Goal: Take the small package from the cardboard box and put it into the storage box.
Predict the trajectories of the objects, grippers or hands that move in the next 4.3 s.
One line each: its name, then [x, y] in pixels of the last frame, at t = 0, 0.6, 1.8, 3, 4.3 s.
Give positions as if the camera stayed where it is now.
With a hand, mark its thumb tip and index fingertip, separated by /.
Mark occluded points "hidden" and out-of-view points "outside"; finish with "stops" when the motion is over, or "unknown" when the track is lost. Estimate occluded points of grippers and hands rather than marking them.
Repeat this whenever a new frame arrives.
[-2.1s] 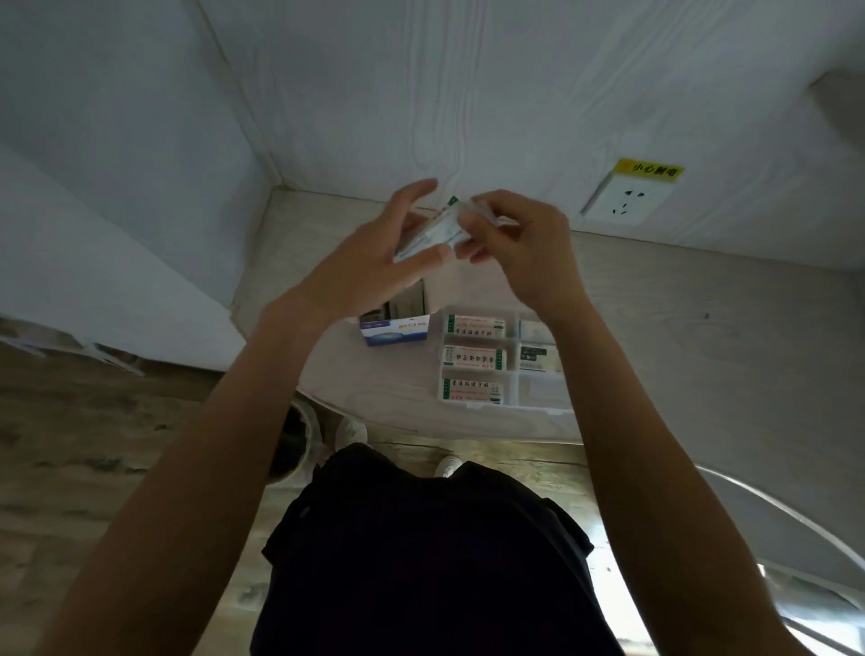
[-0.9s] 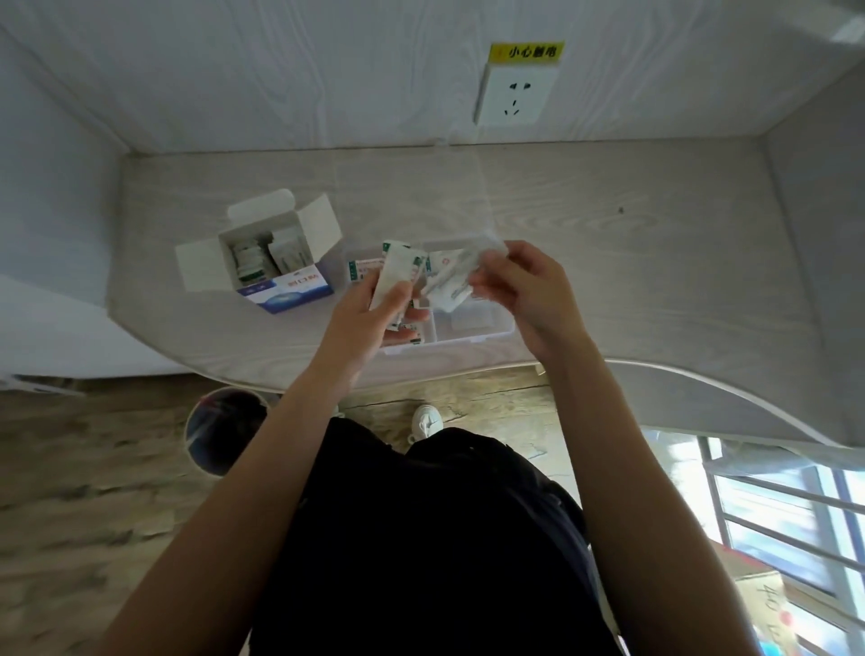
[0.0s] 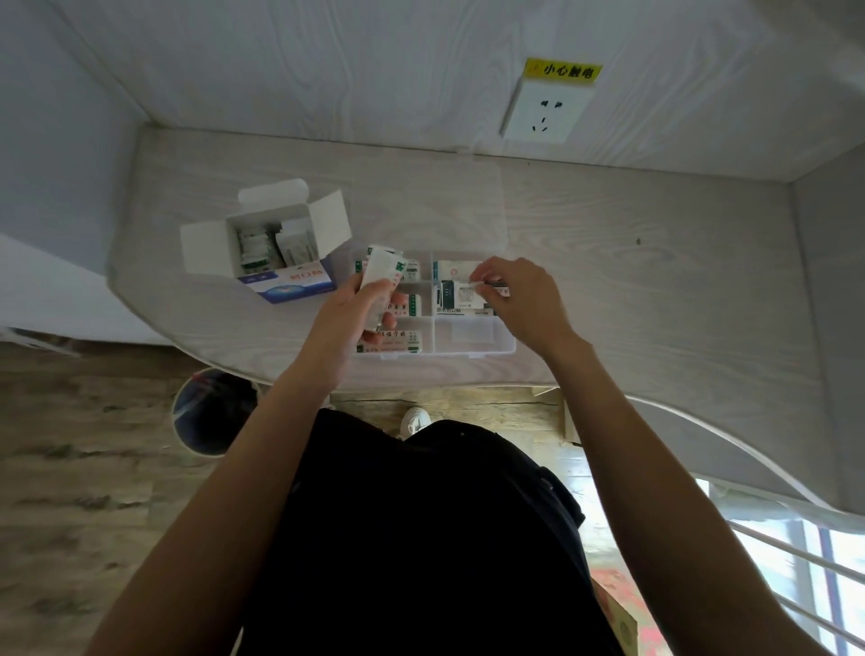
stack of pink and green bandage packets: [381, 279] [395, 285] [310, 323] [367, 324] [297, 327]
white and dark green packet: [466, 296] [456, 312] stops
pink and green bandage packet: hidden hidden [398, 296] hidden [375, 307]
left hand: [387, 277]/[397, 274] [401, 291]/[404, 282] [310, 316]/[308, 306] [366, 317]/[365, 304] [312, 324]/[315, 318]
right hand: [480, 280]/[474, 277] [451, 275]/[459, 273] [414, 301]/[418, 289] [383, 306]/[385, 304] [429, 271]/[427, 256]

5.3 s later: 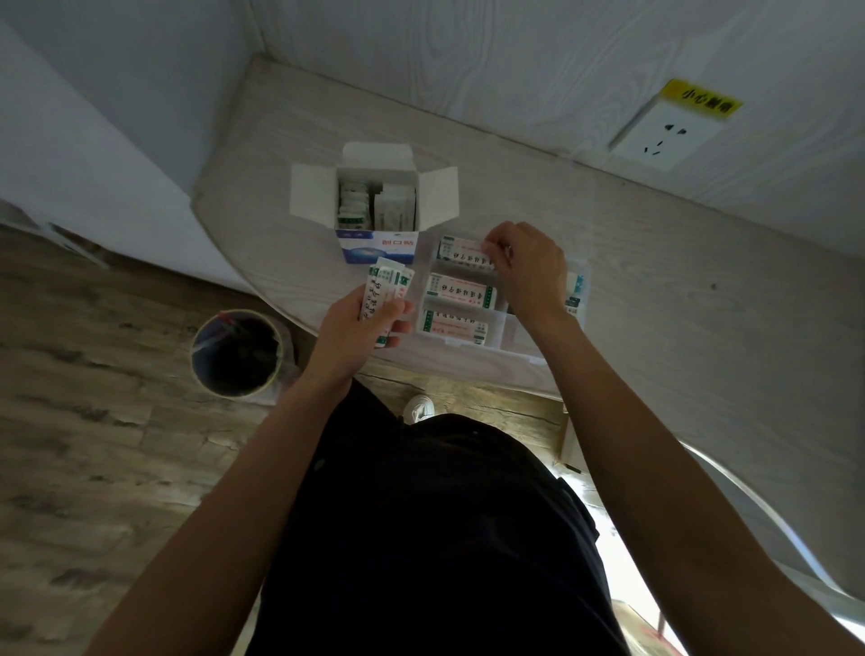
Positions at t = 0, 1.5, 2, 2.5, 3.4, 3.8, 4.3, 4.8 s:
stack of pink and green bandage packets: [387, 292] [434, 298] [431, 305] [403, 310] [385, 321] [390, 321] [405, 318] [436, 292]
pink and green bandage packet: hidden hidden [447, 333] [472, 313] [444, 323] [432, 320] [447, 322] [466, 324]
left hand: [400, 296]/[405, 290] [443, 295]/[448, 280] [447, 310]/[438, 285] [404, 304]/[407, 292] [387, 318]/[393, 306] [393, 315]/[398, 304] [411, 313]/[412, 303] [439, 285]/[452, 284]
right hand: [491, 236]/[492, 242] [445, 287]/[458, 279] [451, 308]/[460, 290] [489, 307]/[493, 306] [469, 344]/[472, 343] [455, 315]/[440, 307] [455, 322]/[437, 309] [555, 278]/[527, 298]

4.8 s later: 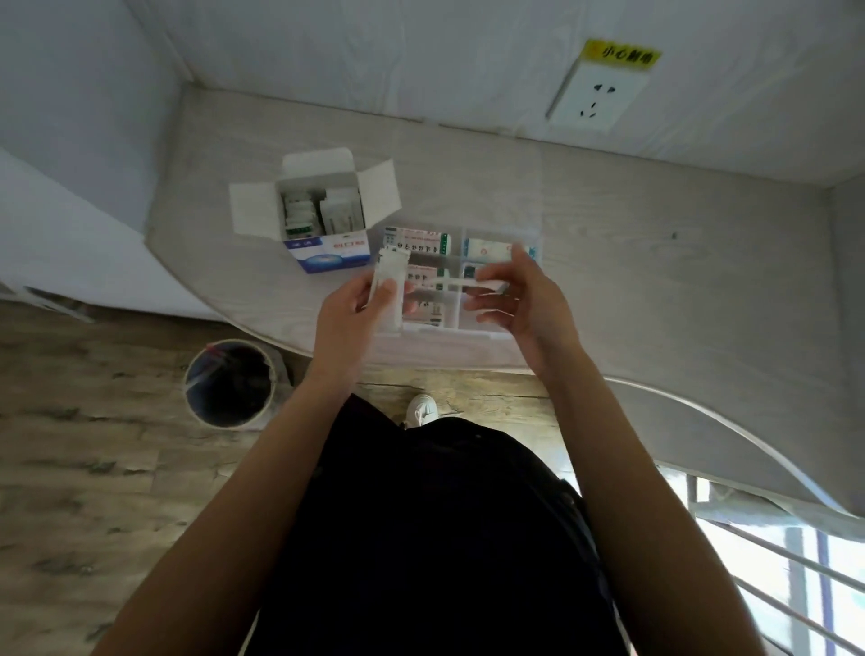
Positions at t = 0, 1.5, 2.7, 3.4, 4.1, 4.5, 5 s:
stack of pink and green bandage packets: [391, 287] [434, 284] [409, 280] [326, 303] [350, 295] [378, 284] [377, 274]
pink and green bandage packet: [462, 283] hidden [441, 286] [399, 307] [394, 313] hidden hidden
pink and green bandage packet: hidden hidden hidden hidden [367, 298] [395, 288] [421, 301]
left hand: [393, 279]/[404, 275] [436, 276]/[440, 261] [419, 279]/[419, 267] [318, 301]/[332, 290] [362, 298]/[354, 289] [382, 289]/[378, 281] [362, 271]/[370, 266]
right hand: [504, 252]/[479, 277] [445, 276]/[452, 264] [436, 289]/[434, 283] [428, 313]/[397, 291] [408, 303]/[396, 291] [428, 271]/[418, 277] [435, 304]/[440, 292]

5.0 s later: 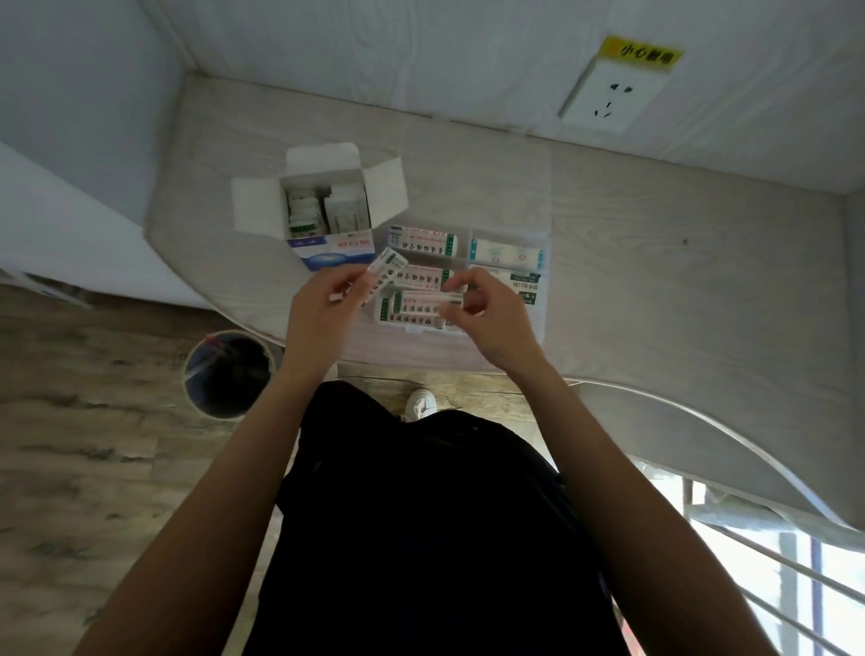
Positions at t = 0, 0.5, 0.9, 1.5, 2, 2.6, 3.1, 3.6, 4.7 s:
stack of pink and green bandage packets: [383, 275] [418, 309] [421, 315] [424, 314] [425, 315] [426, 314] [422, 316] stops
left hand: [367, 271]/[376, 266] [415, 293]/[416, 285] [398, 332]/[398, 308] [398, 328]/[392, 307] [403, 314]/[391, 306] [404, 314]/[398, 300] [400, 314]/[396, 312] [361, 267]/[367, 251] [316, 259]/[279, 186]
right hand: [441, 307]/[446, 295] [455, 298]/[453, 293] [444, 298]/[453, 298] [459, 305]/[455, 301] [460, 311]/[459, 318] [465, 305]/[458, 304] [441, 295]/[439, 294] [425, 270]/[425, 268] [351, 193]/[345, 180]

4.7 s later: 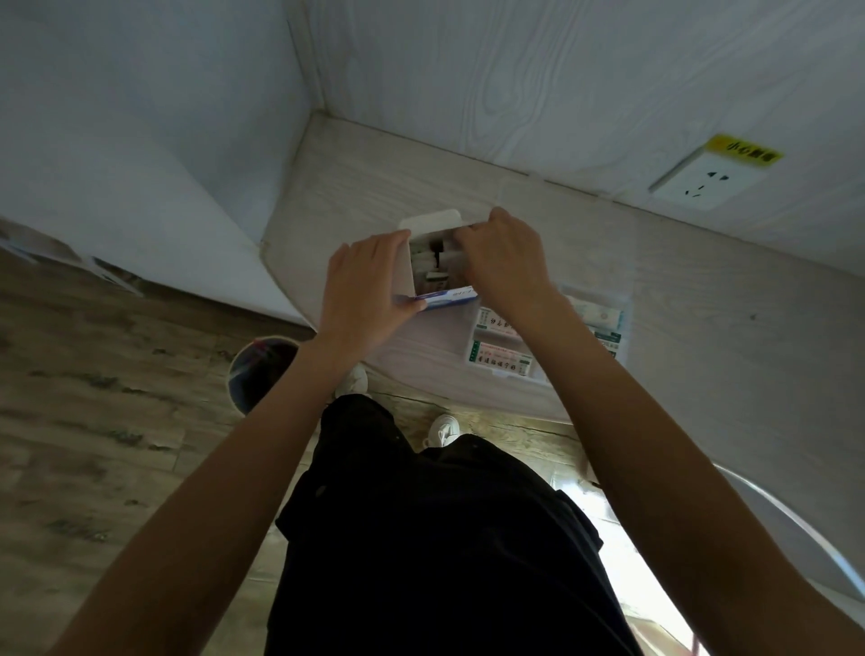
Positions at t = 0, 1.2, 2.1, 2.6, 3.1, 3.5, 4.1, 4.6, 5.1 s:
stack of white and dark green packets: [456, 257] [491, 241] [575, 341] [598, 317] [549, 287] [543, 295] [539, 302] [552, 313] [578, 335]
pair of white and dark green packets: hidden hidden hidden hidden [625, 333] [613, 325] [583, 339] [585, 340] hidden
left hand: [424, 300]/[402, 231] [477, 256]/[451, 190] [589, 345]/[590, 343] [600, 303]/[609, 307] [546, 285]/[542, 283] [538, 292]/[538, 281] [533, 302]/[533, 288] [549, 314]/[549, 306] [578, 326]/[592, 324]
right hand: [468, 245]/[460, 231] [531, 223]/[535, 227] [606, 343]/[610, 342] [629, 316]/[634, 308] [632, 330]/[639, 316] [622, 327]/[625, 306] [601, 338]/[599, 321] [600, 333]/[598, 320] [607, 325]/[612, 316]

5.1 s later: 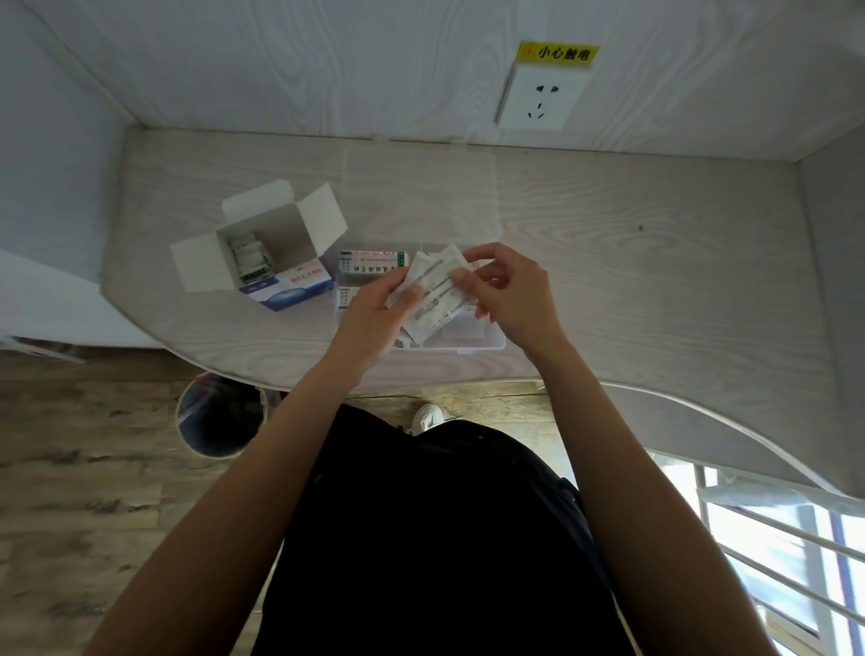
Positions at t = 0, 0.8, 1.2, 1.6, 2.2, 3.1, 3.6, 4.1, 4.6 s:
stack of white and dark green packets: [435, 291] [415, 262] [426, 271] [397, 254] [391, 268] [401, 273] [476, 282] [476, 287] [475, 292]
white and dark green packets: hidden [439, 292] [448, 304] [480, 284] [467, 287] [454, 293] [479, 303] stops
left hand: [424, 282]/[436, 276] [412, 276]/[418, 266] [422, 282]/[428, 268] [394, 265]/[401, 254] [383, 278]/[391, 264] [392, 285]/[400, 267] [457, 296]/[471, 257] [458, 300]/[455, 273] [455, 297]/[457, 273]
right hand: [454, 273]/[460, 263] [464, 278]/[458, 252] [466, 287]/[467, 265] [510, 271]/[517, 280] [486, 291]/[486, 272] [470, 291]/[460, 276] [495, 283]/[502, 266] [494, 284]/[499, 268] [507, 284]/[511, 269]

